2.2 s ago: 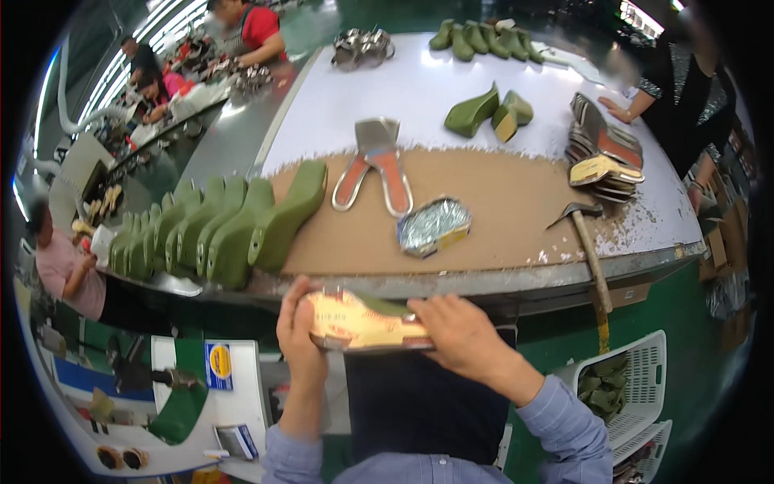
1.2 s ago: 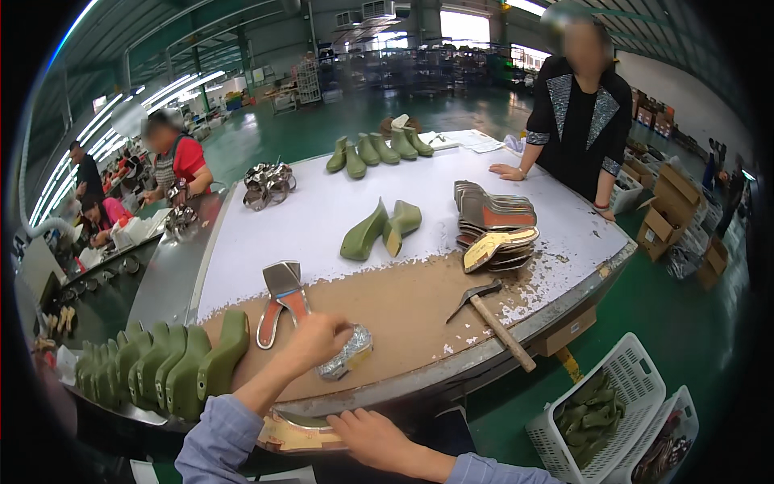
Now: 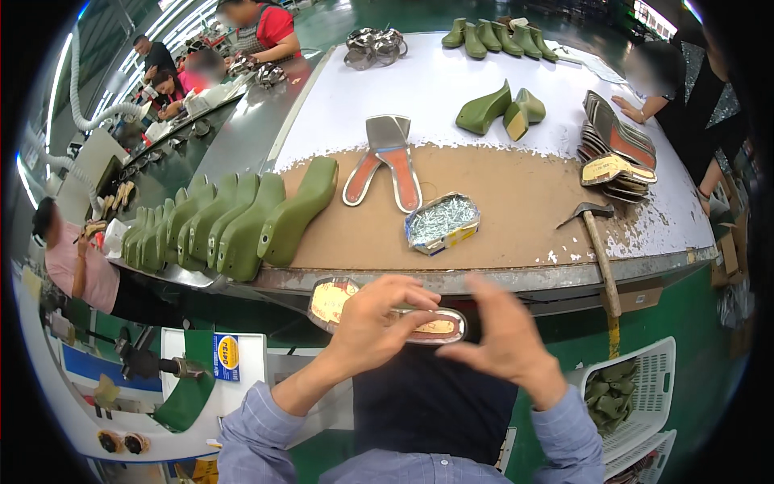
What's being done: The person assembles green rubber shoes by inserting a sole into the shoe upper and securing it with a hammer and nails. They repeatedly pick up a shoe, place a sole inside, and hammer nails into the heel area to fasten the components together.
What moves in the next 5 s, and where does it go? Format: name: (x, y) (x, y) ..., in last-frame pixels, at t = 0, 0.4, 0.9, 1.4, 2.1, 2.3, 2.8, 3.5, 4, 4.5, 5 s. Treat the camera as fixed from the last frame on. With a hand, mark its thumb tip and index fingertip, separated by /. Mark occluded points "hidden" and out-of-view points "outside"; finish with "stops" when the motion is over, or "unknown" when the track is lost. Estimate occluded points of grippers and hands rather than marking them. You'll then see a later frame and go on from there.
wooden-handled hammer: (599, 248) (599, 240) (569, 315) (546, 347) (550, 354) (571, 350) (709, 336) (534, 298) (561, 238) (555, 231) (552, 236)
green shoe last: (387, 319) (390, 320) (388, 321) (392, 321) (390, 325) (391, 324) (391, 322) (394, 320) (312, 237) (339, 196) (335, 199)
yellow and brown insole: (387, 312) (394, 311) (393, 313) (391, 315) (398, 318) (393, 317) (388, 315) (384, 315) (364, 262) (346, 212) hidden
left hand: (422, 313)/(426, 306) (440, 323)/(439, 318) (440, 325)/(439, 321) (444, 329)/(438, 322) (416, 347)/(433, 306) (415, 347)/(434, 305) (418, 346)/(428, 306) (415, 341)/(426, 304) (301, 276)/(274, 263) (330, 229)/(306, 231) (425, 163)/(399, 138)
right hand: (454, 333)/(471, 285) (603, 271)/(603, 245) (567, 369)/(579, 335) (540, 394)/(550, 361) (538, 407)/(560, 375) (556, 402)/(586, 369) (617, 405)/(663, 368) (550, 336)/(547, 306) (574, 277)/(573, 254) (568, 267)/(568, 246) (559, 275)/(565, 251)

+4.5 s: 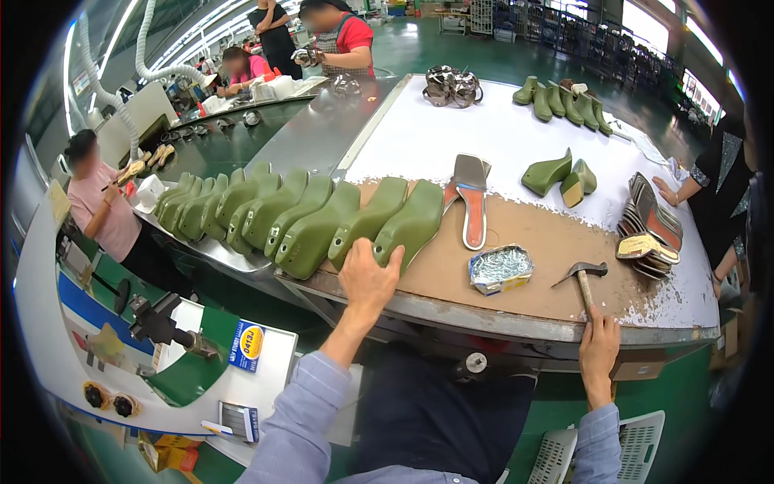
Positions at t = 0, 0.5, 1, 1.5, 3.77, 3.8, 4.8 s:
green shoe last: (578, 183) (578, 183) (578, 183) (570, 187) (443, 356) (440, 356) (444, 350)
yellow and brown insole: (451, 194) (451, 194) (451, 194) (451, 194) (443, 336) stops
left hand: (397, 252)/(374, 248) (488, 212)/(468, 183) (545, 194)/(531, 174) (552, 184)/(546, 165) (385, 315)/(384, 292) (382, 321)/(379, 298) (501, 270)/(498, 266)
right hand: (592, 327)/(595, 308) (584, 333)/(592, 312) (578, 335)/(587, 315) (572, 339)/(584, 316) (479, 376)/(494, 349) (476, 377)/(486, 350) (466, 376)/(486, 349)

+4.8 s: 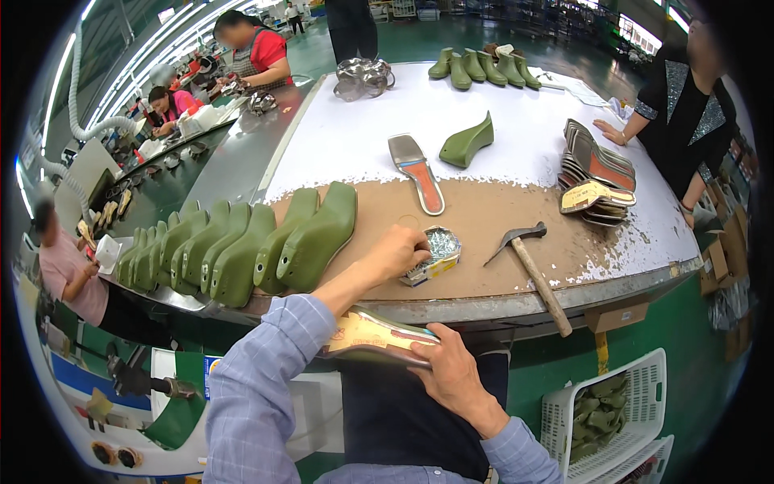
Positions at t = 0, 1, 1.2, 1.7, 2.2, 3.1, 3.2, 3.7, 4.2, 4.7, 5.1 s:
wooden-handled hammer: (533, 272) (533, 272) (531, 266) (538, 276) (530, 281) (537, 365) (484, 364) (509, 377) (501, 377) (504, 363) (495, 356)
left hand: (428, 255)/(426, 251) (420, 342)/(420, 339) (421, 346)/(419, 342) (419, 347)/(415, 343) (418, 344)/(417, 340) (424, 351)/(423, 343) (425, 353)/(425, 340) (404, 365)/(399, 325) (403, 364)/(397, 326) (393, 370)/(397, 316) (391, 367)/(386, 331)
right hand: (412, 370)/(418, 342) (475, 338)/(494, 305) (546, 308)/(544, 281) (549, 317)/(551, 293) (541, 322)/(542, 297) (535, 420)/(547, 388) (514, 406)/(517, 374) (502, 416)/(512, 391) (491, 424)/(507, 394) (515, 411)/(526, 376) (505, 403)/(512, 371)

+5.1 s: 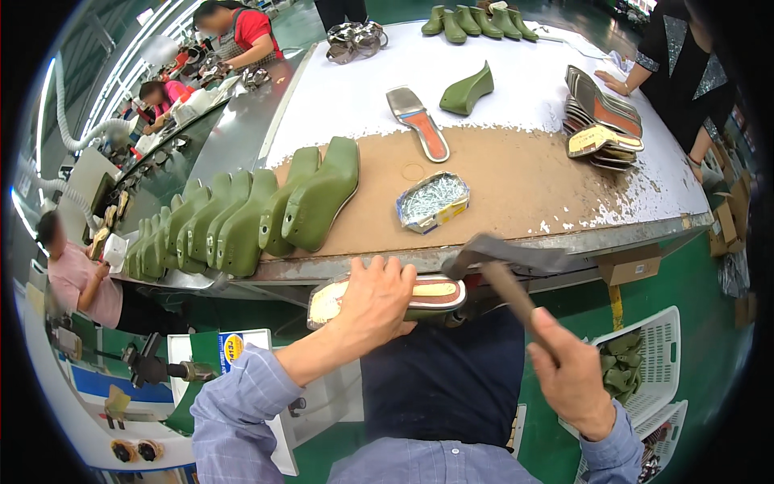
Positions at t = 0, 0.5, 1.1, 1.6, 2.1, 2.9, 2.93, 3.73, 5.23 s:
wooden-handled hammer: (516, 300) (601, 279) (549, 226) (557, 234) (557, 234) (557, 234) (557, 234) (557, 234) (550, 221)
black metal pincers: hidden hidden hidden hidden hidden (462, 236) (461, 236) (549, 289) hidden
left hand: (407, 321)/(400, 282) (409, 319)/(401, 280) (438, 297)/(431, 289) (414, 265)/(420, 249) (428, 211)/(422, 207) (412, 260)/(410, 248) (414, 260)/(412, 250) (437, 290)/(439, 286) (437, 289)/(436, 284)
right hand: (529, 353)/(535, 315) (573, 350)/(599, 313) (571, 266)/(571, 241) (536, 295)/(528, 304) (536, 252)/(525, 252) (469, 252)/(463, 219) (463, 254)/(457, 223) (550, 280)/(546, 274) (567, 250)/(565, 226)

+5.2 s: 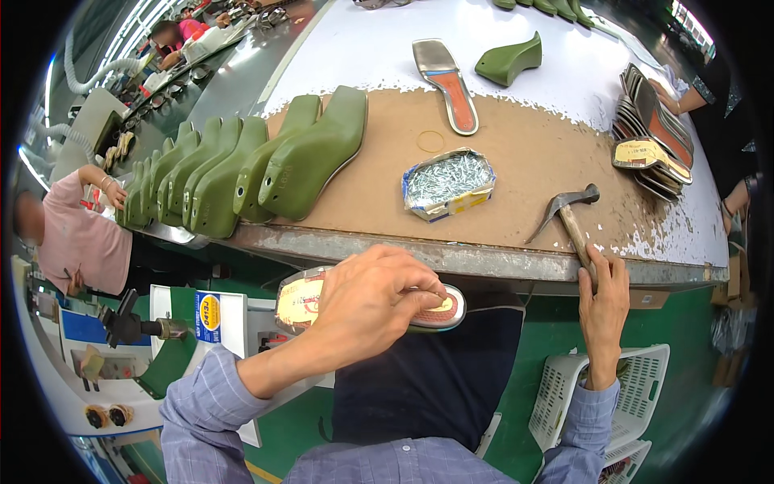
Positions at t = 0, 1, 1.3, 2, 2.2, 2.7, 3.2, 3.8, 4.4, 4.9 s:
wooden-handled hammer: (577, 236) (569, 331) (525, 332) (567, 349) (603, 346) hidden (512, 340) (577, 327) (526, 325) (525, 303)
yellow and brown insole: (370, 302) (368, 302) (370, 297) (371, 298) (370, 297) (374, 294) (375, 294) (372, 295) (359, 288) (364, 301)
left hand: (430, 300)/(430, 293) (436, 306)/(438, 297) (440, 305)/(437, 292) (413, 330)/(409, 283) (414, 328)/(406, 281) (420, 323)/(408, 280) (421, 324)/(409, 279) (415, 329)/(401, 269) (407, 329)/(407, 277) (422, 338)/(407, 283)
right hand: (587, 274)/(593, 247) (574, 385)/(586, 341) (553, 386)/(556, 350) (546, 400)/(571, 363) (572, 410)/(612, 371) (614, 437)/(664, 392) (542, 401)/(571, 367) (521, 390)/(550, 349) (538, 368)/(540, 332) (532, 349)/(546, 312)

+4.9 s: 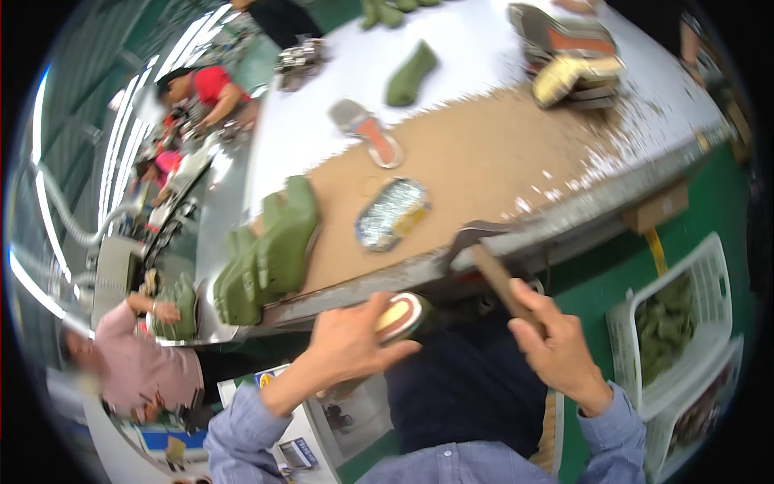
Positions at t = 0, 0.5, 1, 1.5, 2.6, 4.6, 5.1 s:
wooden-handled hammer: (499, 281) (502, 196) stops
green shoe last: (369, 341) (346, 272) (318, 248) (315, 244) (222, 273) (213, 292) (213, 292)
green shoe last: (411, 75) (411, 75) (411, 75) (411, 75) (411, 75) (355, 284) (354, 323)
yellow and brown insole: (366, 333) (334, 261) hidden hidden hidden hidden hidden
yellow and brown insole: (368, 132) (368, 132) (368, 132) (368, 132) (368, 132) (278, 233) (342, 344)
green shoe last: (243, 280) (243, 280) (240, 263) (180, 300) stops
green shoe last: (226, 276) (226, 276) (218, 263) (174, 303) stops
left hand: (412, 346)/(388, 305) (351, 343)/(339, 317) (244, 287)/(229, 291) (242, 270)/(227, 263) (238, 294)/(218, 280) (287, 310)/(323, 253) (297, 329)/(287, 300)
right hand: (517, 321)/(514, 281) (402, 295)/(390, 265) (345, 285)/(364, 229) (337, 287)/(361, 232) (271, 328)/(268, 307) (380, 356)/(380, 297) (417, 334)/(399, 320)

